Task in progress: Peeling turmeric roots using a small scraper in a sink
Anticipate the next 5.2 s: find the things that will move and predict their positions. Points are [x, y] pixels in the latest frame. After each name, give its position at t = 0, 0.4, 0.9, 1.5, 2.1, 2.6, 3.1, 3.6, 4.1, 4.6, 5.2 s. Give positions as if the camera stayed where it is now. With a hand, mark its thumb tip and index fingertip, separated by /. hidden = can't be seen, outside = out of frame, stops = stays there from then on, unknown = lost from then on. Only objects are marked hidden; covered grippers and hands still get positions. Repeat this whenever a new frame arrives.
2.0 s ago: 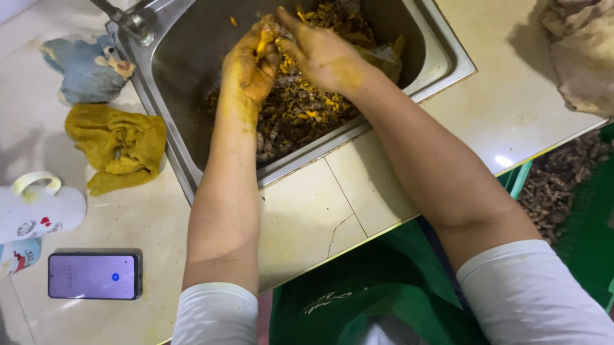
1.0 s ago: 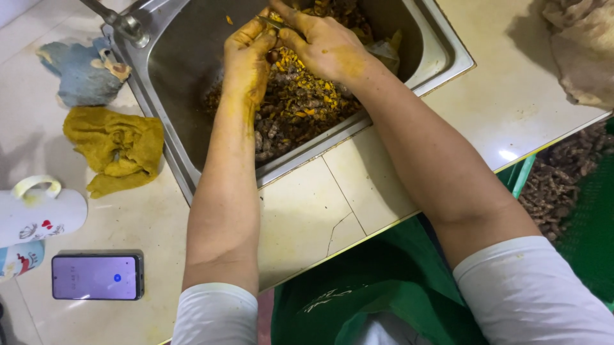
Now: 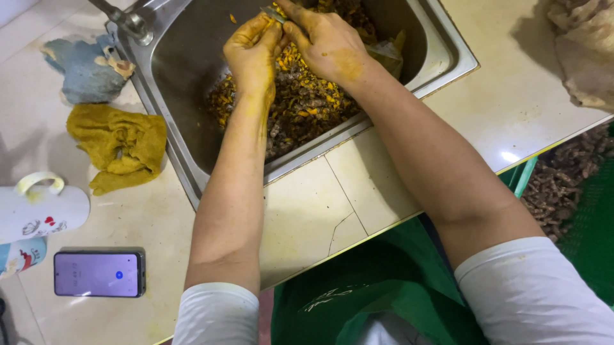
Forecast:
small metal scraper knife: [275, 14] [290, 3] [274, 18] hidden hidden [280, 12] [284, 10] [276, 19] [281, 21] [276, 22] [309, 5]
slender turmeric root: [278, 11] [281, 10] [275, 15] [278, 10] [274, 20] [281, 18] [275, 25] [276, 28] [269, 32] [274, 17] [279, 23]
left hand: [278, 26]/[271, 18] [280, 20]/[273, 6] [279, 28]/[265, 6] [280, 27]/[263, 2] [270, 24]/[269, 8] [281, 22]/[283, 13] [275, 23]/[280, 19] [278, 25]/[283, 22] [262, 18]/[272, 17] [276, 29]/[280, 9] [278, 24]/[281, 8]
right hand: [283, 26]/[278, 1] [289, 13]/outside [285, 27]/[284, 4] [284, 20]/[283, 3] [293, 12]/[287, 6] [288, 20]/[289, 14] [288, 17]/outside [285, 21]/[285, 8] [284, 27]/[285, 4] [284, 30]/[283, 2] [299, 10]/[301, 9]

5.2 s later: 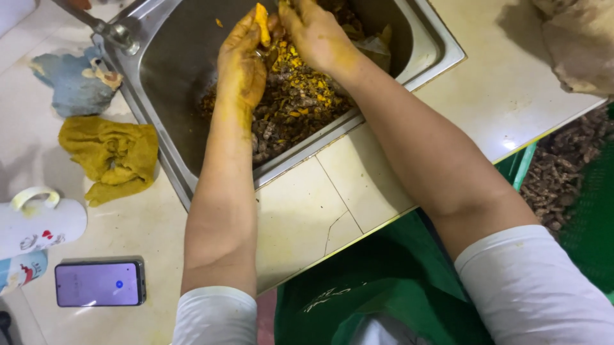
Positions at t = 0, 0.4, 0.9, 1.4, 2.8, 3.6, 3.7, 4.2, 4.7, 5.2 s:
small metal scraper knife: [291, 5] [259, 13] [256, 12] hidden [251, 14] [248, 21] [247, 23] [246, 22] [245, 15] [262, 0]
slender turmeric root: [262, 24] [249, 21] [257, 9] [268, 22] [258, 36] [251, 21] [251, 22] [253, 27] [254, 30] [253, 24]
left hand: [261, 26]/[263, 9] [255, 28]/[235, 4] [249, 19]/[248, 11] [265, 25]/[268, 15] [257, 25]/[255, 36] [235, 17]/[244, 20] [236, 15]/[245, 13] [245, 27]/[247, 36] [246, 24]/[253, 33] [244, 20]/[259, 18]
right hand: [280, 11]/[283, 9] [268, 27]/[266, 2] [266, 24]/[268, 7] [285, 2]/[289, 19] [262, 23]/[270, 10] [256, 32]/[254, 0] [255, 32]/[255, 4] [258, 32]/[263, 6] [256, 28]/outside [265, 6]/[256, 12]

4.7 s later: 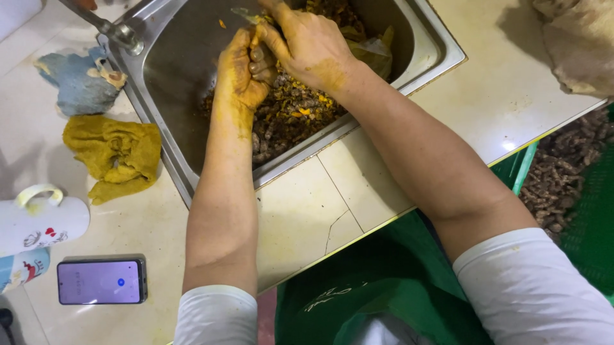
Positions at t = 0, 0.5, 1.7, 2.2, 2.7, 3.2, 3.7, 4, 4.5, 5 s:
small metal scraper knife: [249, 16] [266, 2] hidden hidden hidden [293, 11] [299, 20] [281, 25] stops
slender turmeric root: [257, 31] [257, 25] [245, 23] outside hidden hidden hidden hidden hidden hidden
left hand: [250, 25]/[257, 34] [248, 21]/[263, 19] [236, 14]/[248, 7] outside outside [273, 116]/[264, 94] [259, 109]/[265, 103] [263, 113]/[262, 104] [246, 42]/[252, 50] outside
right hand: [260, 29]/[260, 1] [269, 7]/[260, 13] [262, 51]/[274, 51] [292, 90]/[287, 86] [279, 82]/[279, 80] [298, 34]/[291, 4] [290, 33]/[288, 11] [286, 40]/[285, 20] [277, 44]/[272, 20] [286, 35]/[290, 24]

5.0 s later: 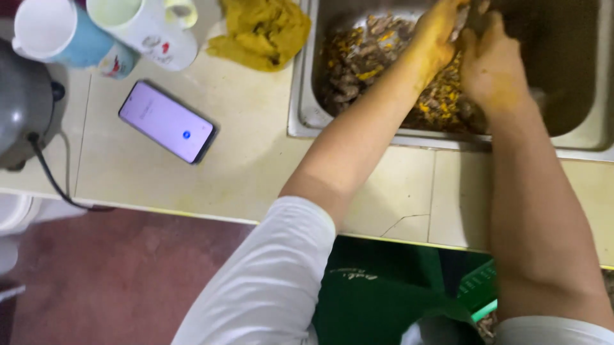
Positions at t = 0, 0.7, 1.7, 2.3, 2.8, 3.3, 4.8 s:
small metal scraper knife: [474, 19] [510, 14] hidden [458, 28] [478, 20] [520, 14] [476, 18]
short turmeric root: [461, 17] hidden [453, 15] [455, 9] [449, 17] [497, 7] [479, 13]
left hand: [475, 0]/outside outside outside outside outside outside outside/[498, 5]
right hand: [470, 34]/[479, 27] [504, 21]/[504, 16] [460, 60]/[457, 56] [462, 38]/[465, 49] [477, 30]/[481, 49] [496, 13]/[491, 30] [470, 34]/[470, 40]

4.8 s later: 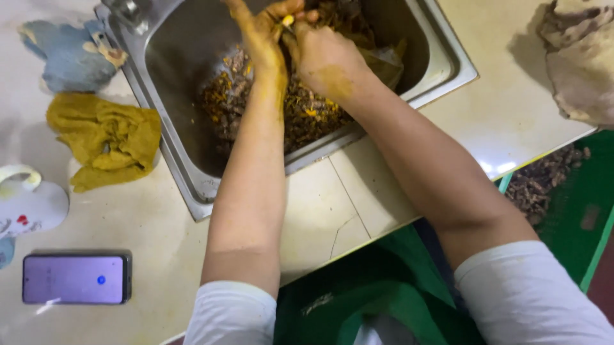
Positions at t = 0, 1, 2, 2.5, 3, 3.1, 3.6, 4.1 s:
small metal scraper knife: [285, 30] [280, 46] [274, 54] [279, 49] [310, 19] [305, 21] [282, 52] [287, 35]
short turmeric root: [284, 25] [274, 29] [270, 31] [268, 23] [298, 19] [290, 17] [270, 36] [273, 38]
left hand: [226, 3]/[296, 10] [224, 18]/[277, 8] [208, 15]/[271, 10] [205, 12]/[271, 3] [281, 3]/outside [260, 3]/[292, 2] [206, 24]/[269, 11] [199, 15]/[277, 10]
right hand: [288, 46]/[296, 47] [289, 54]/[301, 69] [283, 69]/[297, 72] [289, 61]/[298, 65] [293, 27]/[296, 38] [286, 22]/[288, 29] [282, 59]/[298, 58] [289, 47]/[301, 43]

